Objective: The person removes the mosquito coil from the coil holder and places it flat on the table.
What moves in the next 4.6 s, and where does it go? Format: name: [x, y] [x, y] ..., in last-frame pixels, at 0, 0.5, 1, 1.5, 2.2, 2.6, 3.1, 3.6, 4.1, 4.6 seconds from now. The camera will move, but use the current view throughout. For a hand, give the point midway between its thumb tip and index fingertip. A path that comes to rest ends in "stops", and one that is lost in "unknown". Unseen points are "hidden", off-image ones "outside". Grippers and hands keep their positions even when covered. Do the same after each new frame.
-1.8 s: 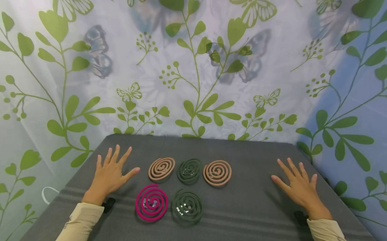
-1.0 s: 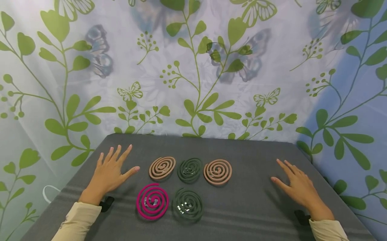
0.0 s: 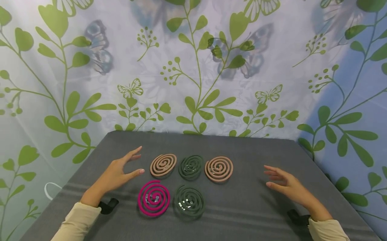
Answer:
left hand: [144, 160] [151, 166] [159, 174] [167, 182] [179, 186] [180, 188] [181, 190] [181, 192] [180, 196] [181, 198]
right hand: [268, 175] [263, 176] [253, 178] [244, 184] [234, 186] [228, 187] [222, 192] [216, 195] [210, 197] [205, 198]

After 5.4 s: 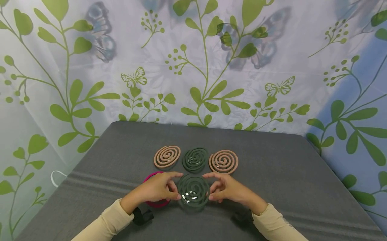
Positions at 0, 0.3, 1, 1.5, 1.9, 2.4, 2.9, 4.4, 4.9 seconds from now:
dark green mosquito coil: [194, 191] [196, 188] [203, 184] [211, 179] [218, 174] [228, 165] [241, 162] [261, 163] [261, 165]
left hand: [185, 187] [187, 185] [194, 182] [202, 178] [209, 173] [221, 165] [233, 161] [255, 163] [256, 165]
right hand: [208, 188] [210, 185] [218, 182] [224, 177] [232, 172] [243, 164] [256, 160] [276, 164] [276, 166]

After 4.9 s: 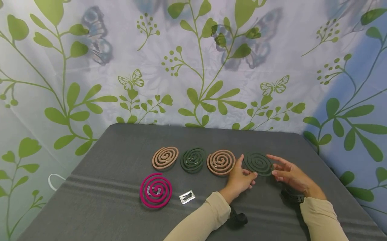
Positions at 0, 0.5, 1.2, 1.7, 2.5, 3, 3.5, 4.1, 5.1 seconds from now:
left hand: [254, 164] [252, 164] [251, 166] [251, 168] [252, 169] [258, 167] [260, 162] [253, 156] [227, 168]
right hand: [273, 164] [272, 166] [271, 166] [271, 166] [271, 166] [272, 163] [269, 157] [265, 154] [246, 160]

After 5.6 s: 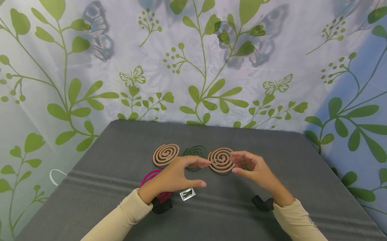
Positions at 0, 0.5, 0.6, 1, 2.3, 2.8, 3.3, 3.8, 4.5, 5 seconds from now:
left hand: [211, 174] [191, 175] [189, 175] [178, 177] [153, 173] [149, 178] [149, 182] stops
right hand: [234, 163] [224, 170] [223, 171] [216, 175] [197, 181] [190, 182] [184, 183] [178, 185] [172, 186] [172, 184]

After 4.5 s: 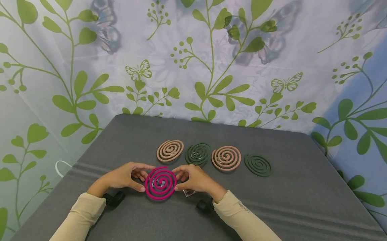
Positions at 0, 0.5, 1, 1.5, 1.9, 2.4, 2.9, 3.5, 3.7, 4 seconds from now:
bright pink mosquito coil: [161, 183] [161, 181] [164, 176] [169, 170] [175, 168] [183, 168] [191, 166] [202, 166] [206, 166] [210, 165]
left hand: [153, 179] [153, 177] [155, 173] [160, 169] [166, 167] [173, 166] [182, 164] [193, 164] [197, 164] [200, 164]
right hand: [176, 181] [176, 180] [179, 174] [184, 166] [190, 165] [197, 165] [203, 166] [215, 166] [219, 166] [222, 166]

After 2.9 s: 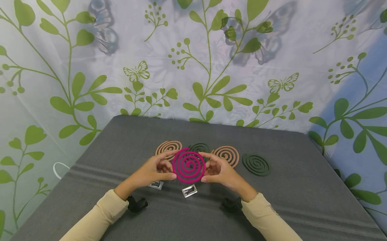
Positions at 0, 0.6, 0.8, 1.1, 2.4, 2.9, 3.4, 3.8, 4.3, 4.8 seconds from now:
bright pink mosquito coil: [189, 166] [200, 166] [203, 166] [207, 165] [231, 160] [244, 162] [256, 163] [264, 164] [270, 163] [272, 163]
left hand: [180, 164] [191, 164] [195, 164] [199, 164] [224, 161] [237, 162] [249, 164] [257, 163] [263, 163] [265, 163]
right hand: [202, 166] [213, 166] [217, 166] [220, 166] [244, 160] [256, 161] [268, 162] [277, 162] [282, 163] [285, 164]

